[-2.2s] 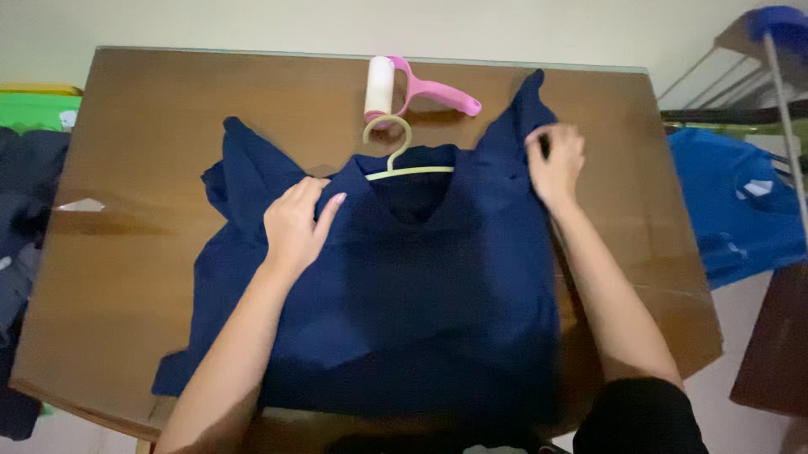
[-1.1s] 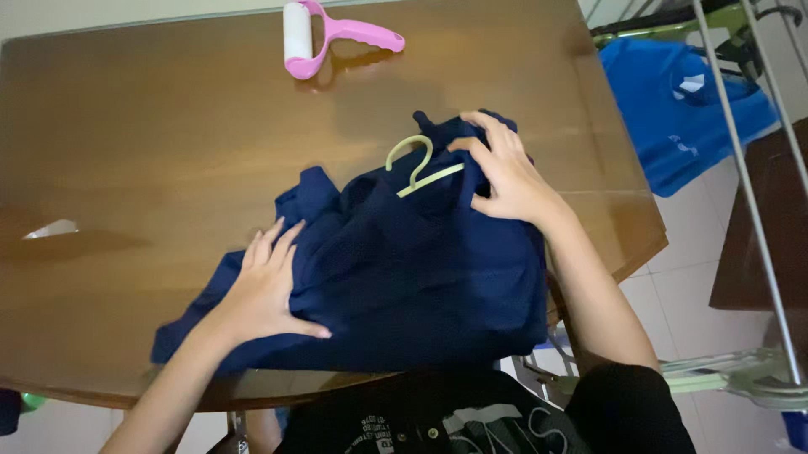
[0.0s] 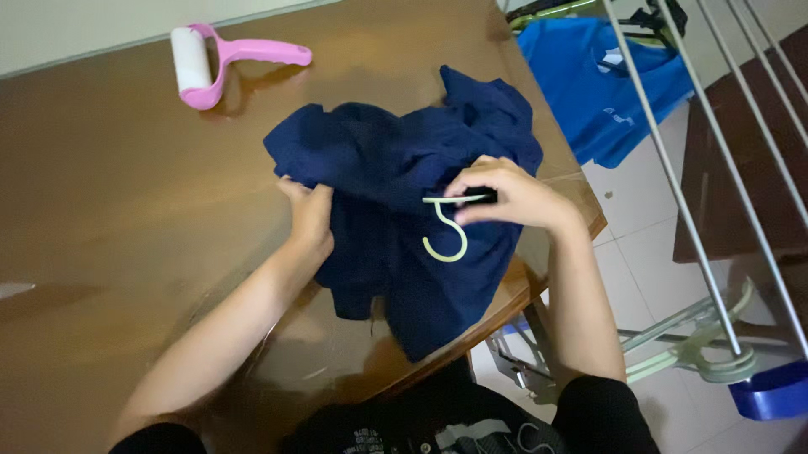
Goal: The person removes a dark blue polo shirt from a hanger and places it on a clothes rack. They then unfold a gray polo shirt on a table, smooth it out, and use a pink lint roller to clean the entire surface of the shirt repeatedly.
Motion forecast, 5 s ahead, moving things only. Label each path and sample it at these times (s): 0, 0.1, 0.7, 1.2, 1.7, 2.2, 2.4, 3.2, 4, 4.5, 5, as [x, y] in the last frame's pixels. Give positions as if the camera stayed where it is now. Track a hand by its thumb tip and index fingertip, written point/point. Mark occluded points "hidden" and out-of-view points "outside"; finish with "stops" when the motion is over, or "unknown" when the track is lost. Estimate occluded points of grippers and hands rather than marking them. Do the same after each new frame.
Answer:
dark blue polo shirt: [410, 208] [413, 208] [419, 204] [326, 239] [326, 250] [310, 226] [308, 222] [314, 230] [354, 220] [434, 207] [530, 178]
pale green hanger: [439, 203] [443, 196] [457, 119] [325, 141] [280, 132] [214, 105] [204, 98] [310, 113] [413, 105] [500, 150] [609, 201]
left hand: [336, 166]/[301, 158] [347, 167]/[302, 158] [316, 246]/[276, 177] [196, 192]/[155, 162] [198, 176]/[188, 181] [131, 159]/[115, 174] [125, 157]/[114, 167] [186, 178]/[152, 136] [369, 346]/[389, 279] [443, 305]/[420, 225] [515, 208]/[530, 175]
right hand: [458, 225]/[449, 204] [462, 201]/[459, 190] [465, 128]/[466, 120] [345, 148]/[343, 140] [415, 153]/[418, 136] [459, 104]/[458, 93] [469, 83]/[470, 72] [335, 109]/[334, 103] [416, 118]/[419, 109] [508, 161]/[506, 152] [602, 205]/[605, 198]

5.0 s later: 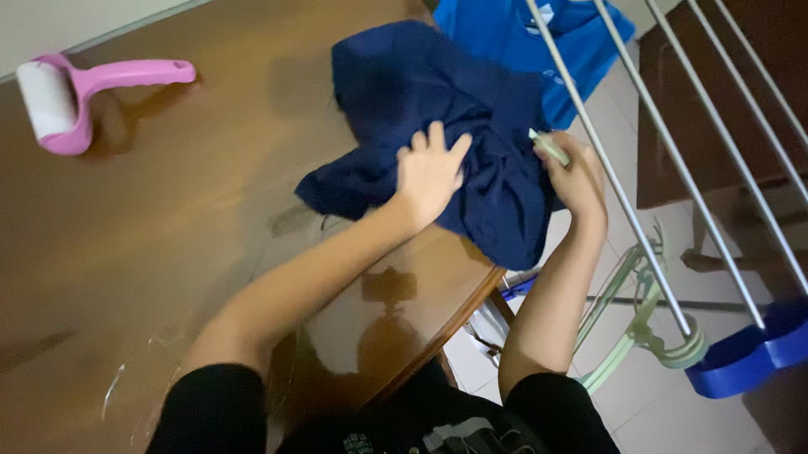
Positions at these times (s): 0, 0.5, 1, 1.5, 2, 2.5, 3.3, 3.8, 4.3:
dark blue polo shirt: [461, 139] [525, 97] [555, 146] [544, 92] [534, 103] [529, 96] stops
pale green hanger: [548, 146] [604, 147] [609, 148] [606, 76] [607, 38] [600, 28] hidden hidden hidden
left hand: [458, 172]/[465, 136] [564, 139]/[573, 116] [523, 128]/[513, 102] [477, 119]/[469, 87] [477, 117]/[469, 85] [470, 113]/[464, 83] [216, 313]/[205, 277] outside outside
right hand: [541, 152]/[543, 145] [592, 154]/[601, 154] [612, 162]/[601, 165] [591, 90]/[588, 83] [599, 42]/[595, 37] [580, 53]/[602, 41] [375, 154]/[371, 109] [171, 220]/[134, 190] [52, 291]/[8, 283]

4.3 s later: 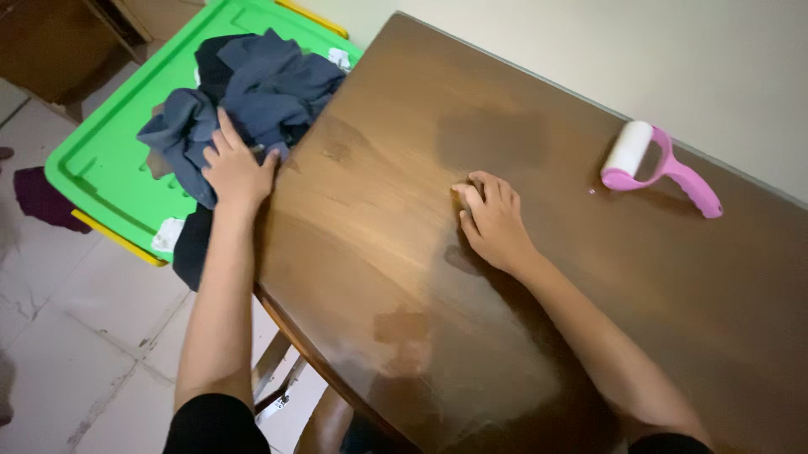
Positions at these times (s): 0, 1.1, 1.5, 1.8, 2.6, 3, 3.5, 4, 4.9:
gray polo shirt: [246, 107] [353, 139] [575, 255] [578, 239] [570, 245] [544, 245] [563, 241] [564, 216] [526, 198]
black garment with white lettering: [208, 139] [208, 139] [268, 95] [241, 94] [427, 114] stops
left hand: [276, 154]/[225, 118] [266, 160]/[255, 143] [295, 155]/[254, 119] [171, 80]/[159, 71] [525, 253]/[524, 226] [410, 117]/[405, 135] [500, 336]/[529, 292] [416, 141]/[423, 135] [516, 253]/[498, 250]
right hand: [464, 214]/[458, 190] [459, 164]/[465, 137] [692, 254]/[724, 231] [724, 289]/[760, 265] [692, 298]/[706, 278] outside [620, 324]/[640, 326] [636, 335]/[658, 294] [627, 334]/[639, 292]

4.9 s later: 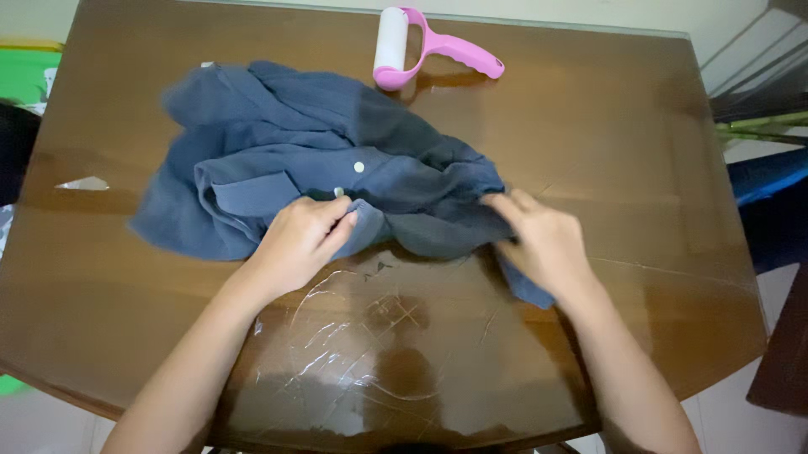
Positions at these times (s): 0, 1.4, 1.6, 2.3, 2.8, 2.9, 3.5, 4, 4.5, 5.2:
gray polo shirt: [335, 164] [368, 174] [376, 179] [379, 178] [328, 196] [289, 187] [310, 162] [305, 173] [312, 115] [381, 255]
left hand: [358, 222]/[342, 227] [340, 246]/[323, 254] [341, 226]/[363, 240] [357, 265]/[379, 226] [226, 205]/[248, 160] [203, 218]/[228, 166] [210, 225]/[223, 151] [181, 233]/[160, 145] [102, 160]/[57, 61] [172, 275]/[161, 288]
right hand: [495, 244]/[487, 202] [461, 247]/[459, 221] [438, 278]/[443, 197] [430, 290]/[413, 247] [451, 298]/[430, 241] [426, 290]/[403, 249] [373, 158]/[363, 117] [490, 135]/[503, 72] [611, 87]/[604, 44] [547, 237]/[582, 223]

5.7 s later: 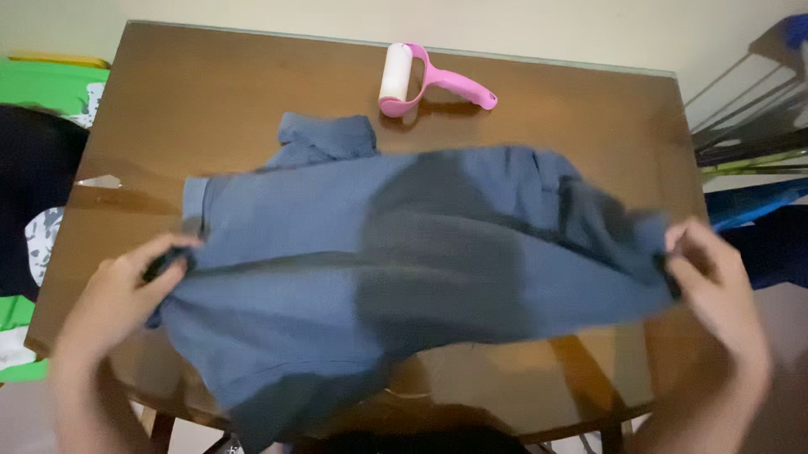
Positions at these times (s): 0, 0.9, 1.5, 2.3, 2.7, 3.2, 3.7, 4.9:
gray polo shirt: [398, 265] [405, 257] [394, 243] [394, 243] [385, 239] [407, 247] [436, 209] [414, 207]
pink lint roller: [428, 78] [428, 78] [435, 72] [442, 277] [473, 245] stops
left hand: [189, 265]/[196, 242] [225, 117]/[211, 116] [320, 196]/[305, 148] [309, 169]/[298, 121] [286, 142]/[282, 120] [297, 110]/[274, 92] unknown
right hand: [664, 263]/[661, 257] [605, 185]/[603, 169] [471, 110]/[483, 67] [470, 274]/[466, 251] [533, 235]/[548, 198] [662, 183]/[649, 168] [663, 86]/[703, 54] [625, 243]/[669, 245]

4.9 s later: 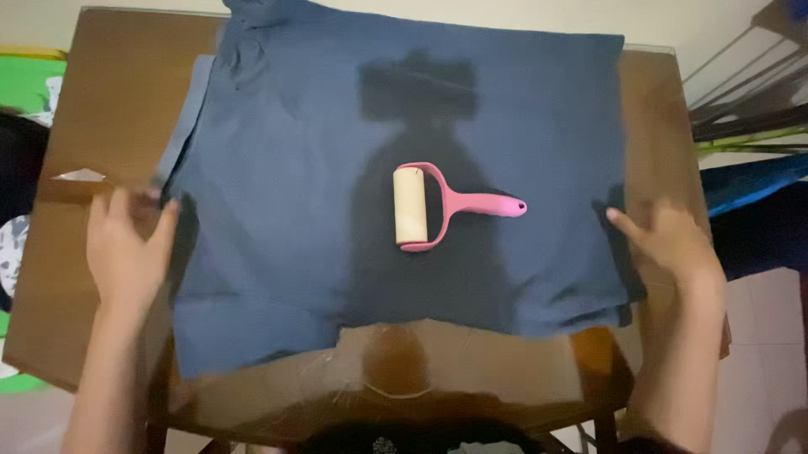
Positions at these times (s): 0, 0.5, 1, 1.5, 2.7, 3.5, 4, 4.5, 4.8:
gray polo shirt: [398, 183] [398, 170] [397, 169] [391, 189] [396, 211] [411, 207] [398, 203] stops
left hand: [179, 205]/[151, 202] [221, 303]/[212, 316] [218, 280]/[205, 241] [158, 304]/[139, 322] [197, 237]/[166, 201] [245, 30]/[217, 19] [319, 79]/[288, 66] [259, 31]/[242, 29] [281, 52]/[246, 63]
right hand: [604, 214]/[647, 215] [599, 242]/[598, 224] [595, 238]/[620, 189] [616, 254]/[637, 251] [580, 240]/[598, 209] [596, 82]/[612, 70] [599, 67]/[617, 50] stops

